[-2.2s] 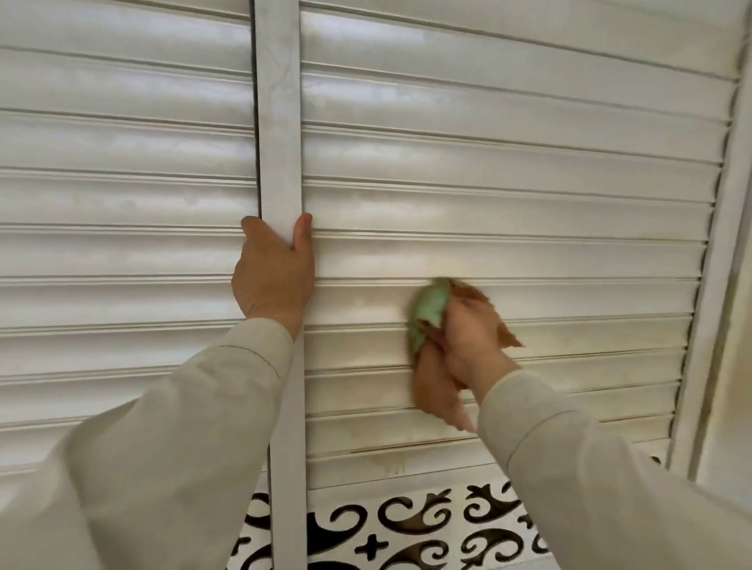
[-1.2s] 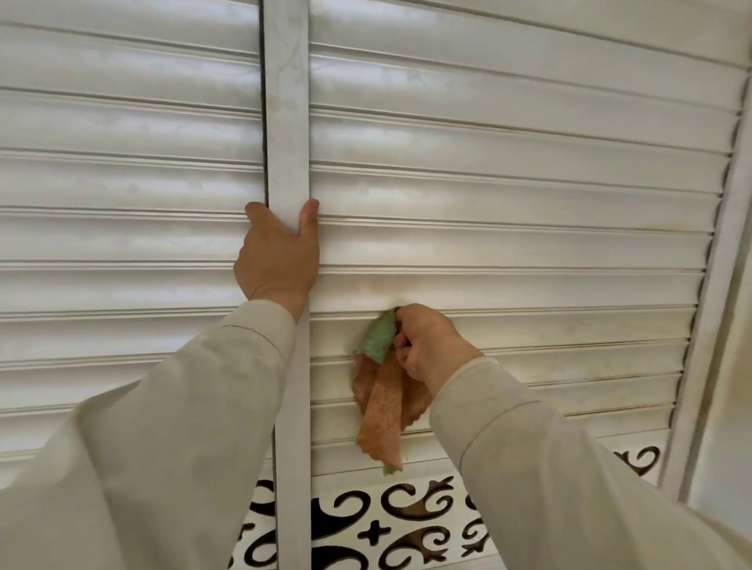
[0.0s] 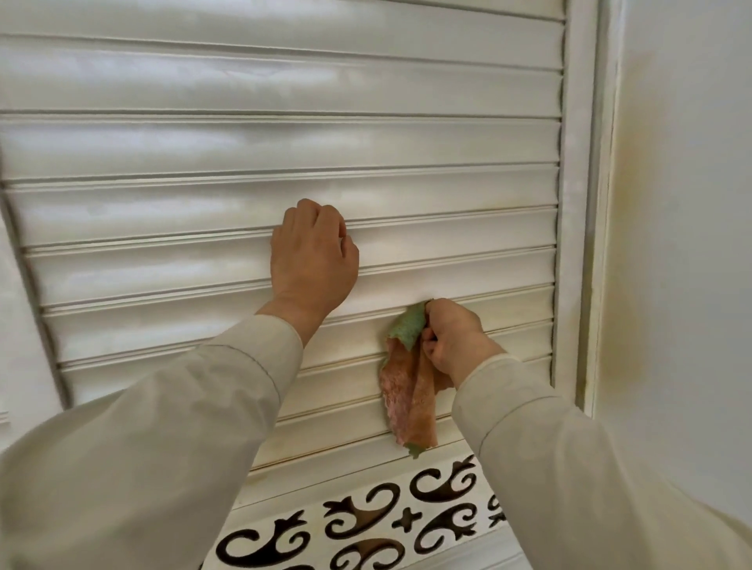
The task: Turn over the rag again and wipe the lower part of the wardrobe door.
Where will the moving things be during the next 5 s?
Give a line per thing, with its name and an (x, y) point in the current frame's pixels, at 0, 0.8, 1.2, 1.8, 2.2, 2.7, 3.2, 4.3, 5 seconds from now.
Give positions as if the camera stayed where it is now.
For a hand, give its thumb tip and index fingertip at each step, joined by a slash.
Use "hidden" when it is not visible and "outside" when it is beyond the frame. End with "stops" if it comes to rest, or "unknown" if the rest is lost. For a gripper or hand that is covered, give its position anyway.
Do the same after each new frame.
green and orange cleaning rag: (409, 378) (510, 347) (519, 345) (511, 314) (531, 313) (520, 314) (524, 386) (556, 318) (526, 356)
left hand: (338, 239)/(332, 238) (398, 229)/(390, 231) stops
right hand: (426, 318)/(426, 311) (540, 300)/(533, 291) (545, 292)/(535, 287) (524, 259)/(518, 260) (540, 262)/(537, 254) (546, 263)/(537, 257) (544, 324)/(536, 337) (569, 285)/(560, 284) (544, 313)/(524, 308)

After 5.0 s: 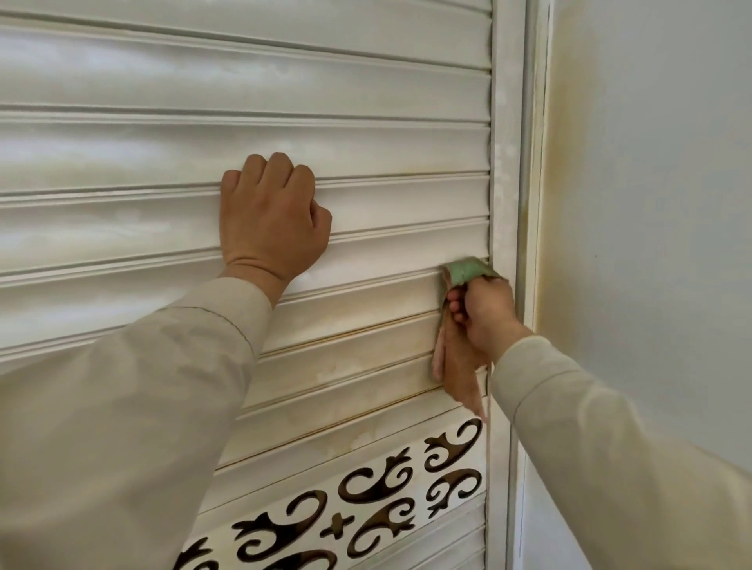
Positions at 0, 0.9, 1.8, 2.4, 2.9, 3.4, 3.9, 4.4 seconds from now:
green and orange cleaning rag: (456, 338) (331, 357) (265, 391) outside (84, 443) outside outside outside
left hand: (299, 197)/(291, 202) (304, 204)/(293, 206) outside outside outside outside outside outside
right hand: (473, 292)/(453, 286) (331, 312)/(308, 309) (279, 326)/(254, 320) outside (82, 372)/(48, 382) outside outside outside

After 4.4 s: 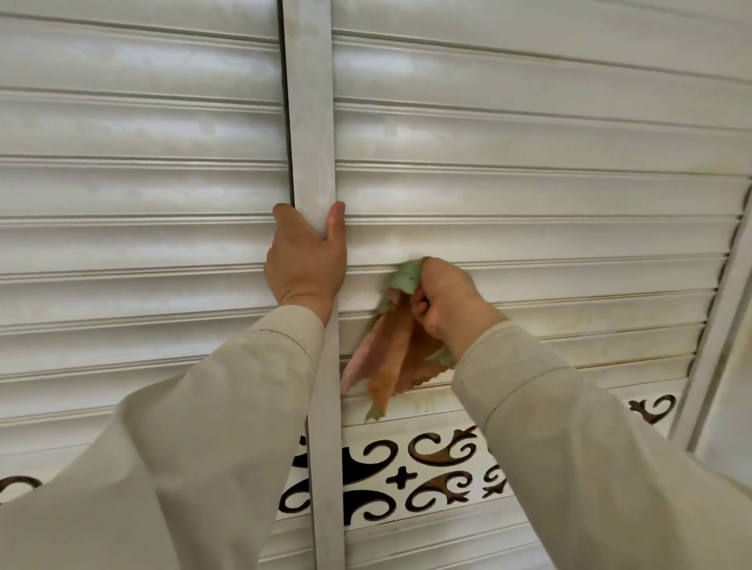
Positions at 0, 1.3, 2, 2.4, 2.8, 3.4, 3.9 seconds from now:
green and orange cleaning rag: (394, 337) (379, 367) (385, 374) (371, 378) (399, 370) (396, 370) (467, 369)
left hand: (335, 203)/(301, 226) (334, 205)/(300, 225) (335, 203)/(299, 223) (336, 204)/(301, 223) (336, 205)/(299, 226) (334, 205)/(298, 225) (355, 212)/(334, 215)
right hand: (417, 278)/(409, 268) (402, 327)/(400, 306) (393, 317)/(398, 315) (387, 320)/(374, 317) (423, 315)/(417, 307) (415, 315)/(413, 310) (481, 307)/(483, 300)

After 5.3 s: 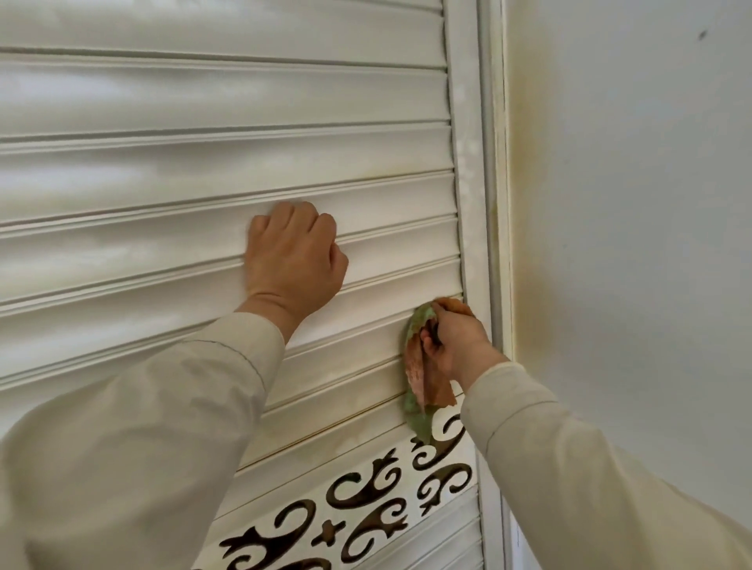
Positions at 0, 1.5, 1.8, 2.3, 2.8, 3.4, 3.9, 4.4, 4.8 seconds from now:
green and orange cleaning rag: (423, 370) (470, 362) (457, 308) (415, 335) (395, 361) (322, 392) (259, 418) (37, 517) outside
left hand: (323, 242)/(312, 245) (323, 241)/(311, 248) (323, 242)/(312, 249) (323, 241)/(313, 248) (323, 243)/(313, 250) (310, 263)/(298, 271) (57, 298)/(34, 317) outside outside
right hand: (429, 306)/(431, 305) (480, 297)/(473, 294) (455, 241)/(452, 251) (424, 302)/(419, 299) (393, 308)/(392, 317) (321, 334)/(322, 352) (256, 351)/(257, 364) (9, 444)/(27, 459) outside

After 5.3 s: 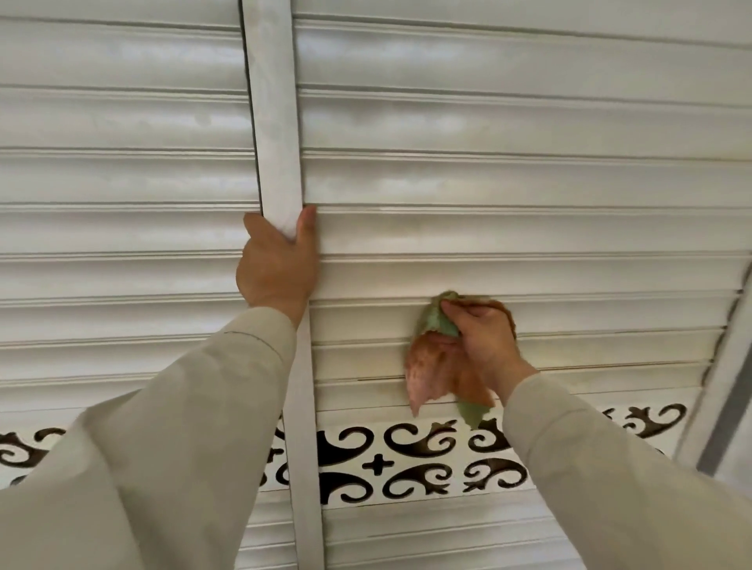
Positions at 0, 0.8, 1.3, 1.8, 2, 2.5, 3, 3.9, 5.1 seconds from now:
green and orange cleaning rag: (443, 356) (321, 412) (370, 406) (459, 401) (485, 399) (556, 395) (629, 392) (692, 400) (619, 381)
left hand: (304, 205)/(269, 231) (310, 209)/(277, 229) (312, 210)/(276, 231) (327, 215)/(282, 225) (353, 211)/(326, 214) (541, 225)/(528, 227) (636, 229)/(618, 229) (651, 225)/(639, 229) (654, 226)/(640, 229)
right hand: (441, 305)/(438, 313) (333, 350)/(323, 354) (382, 347)/(379, 348) (462, 346)/(461, 338) (494, 343)/(493, 336) (557, 341)/(559, 334) (628, 333)/(629, 329) (721, 335)/(701, 358) (616, 340)/(605, 351)

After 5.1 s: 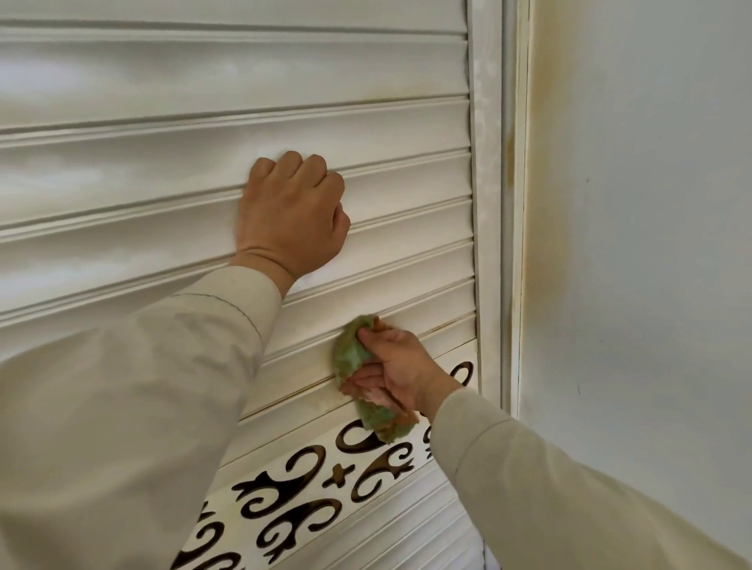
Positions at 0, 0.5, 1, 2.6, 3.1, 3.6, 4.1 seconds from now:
green and orange cleaning rag: (367, 382) (441, 374) (441, 381) (354, 442) (349, 439) (349, 443) (277, 490)
left hand: (327, 196)/(314, 204) (326, 196)/(316, 202) (329, 197)/(318, 202) (173, 306)/(160, 315) outside outside outside
right hand: (353, 336)/(352, 348) (454, 317)/(450, 331) (439, 342)/(432, 342) (364, 380)/(354, 377) (352, 382)/(348, 383) (355, 388)/(343, 389) (278, 429)/(258, 427)

